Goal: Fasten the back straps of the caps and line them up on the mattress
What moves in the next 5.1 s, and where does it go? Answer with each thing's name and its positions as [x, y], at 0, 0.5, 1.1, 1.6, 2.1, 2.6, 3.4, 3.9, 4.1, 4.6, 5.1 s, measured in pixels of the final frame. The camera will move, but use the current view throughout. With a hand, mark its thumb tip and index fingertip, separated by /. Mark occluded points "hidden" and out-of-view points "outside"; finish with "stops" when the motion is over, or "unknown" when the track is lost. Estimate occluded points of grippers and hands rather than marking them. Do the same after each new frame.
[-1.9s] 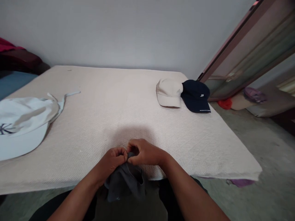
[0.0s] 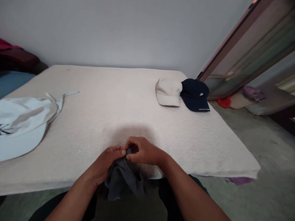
gray baseball cap with 'Always' lettering: [124, 179] [125, 178] [125, 177] [125, 177] [125, 178] [127, 177] [117, 153] [136, 150] [141, 147] [120, 135] [125, 129]
left hand: [127, 152]/[127, 153] [126, 152]/[127, 153] [123, 150]/[123, 152] [125, 148]/[126, 152] [120, 146]/[120, 148] [113, 143]/[114, 141] [104, 129]/[108, 127] [116, 125]/[125, 127] [125, 134]/[130, 134] [98, 125]/[97, 120] [104, 121]/[105, 114]
right hand: [129, 157]/[126, 152] [128, 157]/[127, 152] [130, 155]/[129, 149] [131, 155]/[129, 149] [131, 146]/[130, 143] [136, 136]/[135, 141] [140, 123]/[133, 129] [154, 120]/[148, 116] [160, 116]/[154, 113] [149, 128]/[145, 132] [156, 127]/[151, 124]

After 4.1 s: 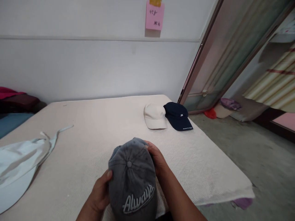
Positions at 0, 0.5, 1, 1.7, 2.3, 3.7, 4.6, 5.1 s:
gray baseball cap with 'Always' lettering: [132, 180] [111, 168] [117, 162] [121, 157] [119, 155] [135, 119] stops
left hand: [114, 170]/[118, 169] [90, 162]/[89, 157] [96, 156]/[96, 150] [100, 156]/[100, 149] [100, 155]/[104, 148] [107, 158]/[107, 156] [96, 159]/[94, 158] [18, 203]/[8, 204]
right hand: [145, 146]/[141, 142] [137, 159]/[134, 163] [142, 158]/[139, 154] [145, 153]/[141, 149] [140, 151]/[137, 149] [146, 126]/[146, 126] unknown

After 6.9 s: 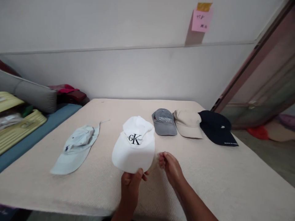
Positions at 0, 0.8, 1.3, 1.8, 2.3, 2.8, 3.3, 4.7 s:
white baseball cap with CK logo: [135, 142] [153, 159] [141, 176] [153, 194] [160, 199] [158, 199] [158, 200] [163, 210]
left hand: [142, 167]/[144, 167] [136, 176]/[146, 174] unknown
right hand: [165, 151]/[161, 155] [172, 157]/[164, 149] [168, 182]/[160, 176] [179, 166]/[166, 167] [164, 162]/[164, 168] [167, 160]/[168, 163] [170, 161]/[166, 159] [167, 173]/[163, 172]

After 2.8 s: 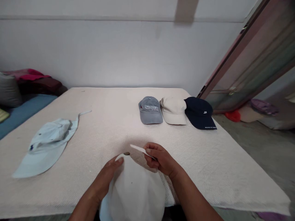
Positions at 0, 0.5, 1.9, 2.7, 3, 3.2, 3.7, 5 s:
white baseball cap with CK logo: [136, 189] [137, 190] [140, 200] [141, 200] [141, 200] [141, 200] [141, 201] [140, 204]
left hand: [124, 159]/[129, 154] [125, 158]/[131, 153] [128, 166]/[128, 171] [130, 168]/[131, 175] [131, 170]/[132, 171] [131, 170]/[132, 170] [129, 169]/[131, 169] [133, 172]/[132, 179]
right hand: [146, 151]/[147, 153] [149, 151]/[146, 149] [144, 165]/[141, 163] [143, 161]/[145, 163] [143, 162]/[146, 164] [143, 164]/[145, 165] [143, 164]/[144, 165] [144, 172]/[144, 175]

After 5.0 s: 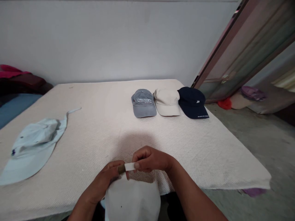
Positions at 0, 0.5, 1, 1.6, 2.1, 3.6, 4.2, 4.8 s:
left hand: [125, 167]/[125, 174] [125, 165]/[127, 169] [130, 173]/[132, 178] [129, 172]/[130, 177] [127, 170]/[130, 172] [123, 161]/[132, 160] [121, 160]/[126, 168] [126, 168]/[128, 170]
right hand: [135, 167]/[136, 170] [134, 163]/[135, 166] [135, 174]/[137, 175] [134, 172]/[135, 173] [134, 170]/[136, 172] [128, 161]/[126, 160] [136, 163]/[137, 166] [134, 162]/[137, 163]

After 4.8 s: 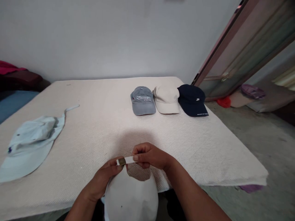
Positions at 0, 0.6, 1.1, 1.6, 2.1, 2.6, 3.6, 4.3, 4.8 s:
white baseball cap with CK logo: [131, 195] [132, 196] [132, 195] [135, 199] [136, 198] [137, 199] [137, 197] [136, 186] [139, 195]
left hand: [125, 166]/[127, 168] [128, 165]/[133, 161] [124, 164]/[124, 168] [131, 168]/[131, 163] [129, 164]/[135, 160] [126, 164]/[132, 162] [130, 165]/[137, 165] [128, 164]/[134, 163] [132, 176]/[139, 179]
right hand: [133, 159]/[136, 161] [130, 162]/[129, 159] [132, 162]/[134, 162] [128, 167]/[135, 166] [128, 164]/[135, 165] [128, 162]/[135, 164] [130, 164]/[135, 165] [128, 159]/[134, 160] [132, 167]/[137, 167]

